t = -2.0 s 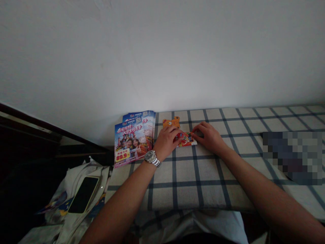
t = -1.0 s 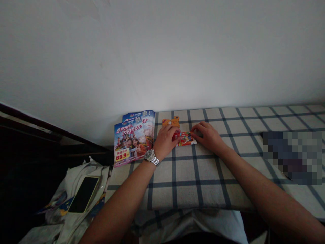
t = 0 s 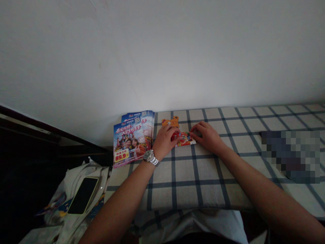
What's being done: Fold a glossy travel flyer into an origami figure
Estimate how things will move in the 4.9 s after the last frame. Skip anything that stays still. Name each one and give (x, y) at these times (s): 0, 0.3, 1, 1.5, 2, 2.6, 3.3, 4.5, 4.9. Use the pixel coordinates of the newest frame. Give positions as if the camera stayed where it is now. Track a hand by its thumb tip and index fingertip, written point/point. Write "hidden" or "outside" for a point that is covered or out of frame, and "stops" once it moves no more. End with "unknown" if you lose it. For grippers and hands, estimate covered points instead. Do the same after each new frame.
left hand: (180, 138)/(180, 133) (181, 138)/(181, 134) (181, 138)/(181, 135) (181, 138)/(185, 134) (183, 139)/(188, 138) stops
right hand: (191, 134)/(192, 133) (191, 134)/(192, 133) (192, 135)/(193, 135) (192, 135)/(193, 136) (193, 135)/(192, 135) (193, 141)/(191, 134) (193, 142)/(192, 135) stops

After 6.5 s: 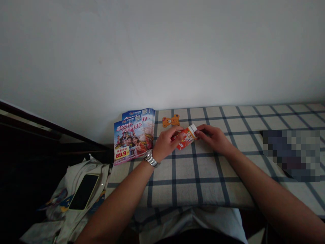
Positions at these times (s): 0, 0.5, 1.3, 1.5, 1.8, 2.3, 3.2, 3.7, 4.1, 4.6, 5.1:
red folded glossy flyer: (185, 138) (187, 147) (189, 143) (189, 143) (188, 143) (188, 144) (189, 145) (189, 148) (189, 150) (190, 146) (188, 146)
right hand: (197, 133)/(194, 134) (193, 137)/(190, 136) (195, 132)/(193, 135) (195, 132)/(193, 135) (195, 133)/(194, 136) (194, 132)/(193, 136) (195, 133)/(193, 135) (194, 134)/(191, 137) (193, 137)/(192, 141) (195, 133)/(192, 136) (194, 135)/(193, 139)

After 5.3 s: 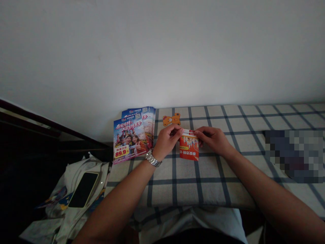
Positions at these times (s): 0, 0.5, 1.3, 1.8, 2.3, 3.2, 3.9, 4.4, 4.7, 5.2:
red folded glossy flyer: (189, 145) (190, 145) (187, 150) (189, 143) (189, 142) (191, 138) (192, 134) stops
left hand: (185, 130)/(182, 134) (186, 130)/(185, 132) (189, 136)/(188, 137) (187, 133)/(186, 134) (187, 132)/(186, 135) (188, 133)/(186, 137) (186, 132)/(185, 136) stops
right hand: (195, 133)/(194, 137) (195, 133)/(193, 136) (192, 137)/(192, 142) (195, 132)/(195, 137) (195, 131)/(195, 136) (199, 128)/(198, 131) (201, 126)/(200, 130) stops

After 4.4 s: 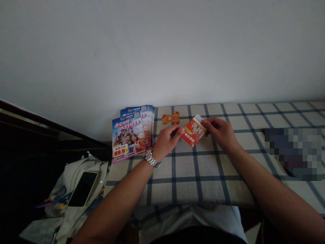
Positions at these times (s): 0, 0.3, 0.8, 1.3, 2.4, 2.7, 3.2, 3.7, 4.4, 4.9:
red folded glossy flyer: (193, 131) (194, 130) (193, 131) (190, 131) (187, 132) stops
left hand: (184, 129)/(185, 133) (184, 129)/(184, 134) (183, 131)/(181, 137) (180, 129)/(181, 129) (188, 139)/(190, 136) (185, 136)/(187, 131) (187, 141)/(190, 135) stops
right hand: (203, 122)/(201, 126) (204, 121)/(203, 125) (202, 122)/(200, 126) (200, 125)/(198, 128) (195, 135)/(190, 132) (195, 136)/(190, 134) (195, 134)/(192, 134) (195, 130)/(194, 131) (194, 135)/(196, 136) (195, 143)/(196, 143)

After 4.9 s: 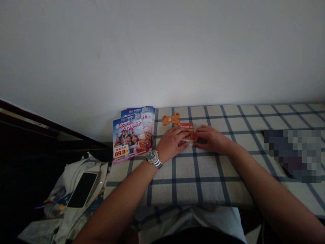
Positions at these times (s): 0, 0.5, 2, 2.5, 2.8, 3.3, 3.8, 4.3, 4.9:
left hand: (189, 143)/(192, 135) (189, 143)/(192, 135) (190, 143)/(192, 136) (189, 143)/(192, 136) (189, 143)/(192, 136) (190, 143)/(191, 137) (188, 143)/(191, 135) (183, 140)/(192, 137) (186, 142)/(189, 133)
right hand: (195, 144)/(196, 144) (194, 135)/(195, 136) (195, 133)/(196, 133) (196, 139)/(196, 135) (196, 133)/(197, 134) (195, 123)/(195, 125) (194, 122)/(195, 123) (192, 130)/(191, 129) (194, 130)/(189, 125)

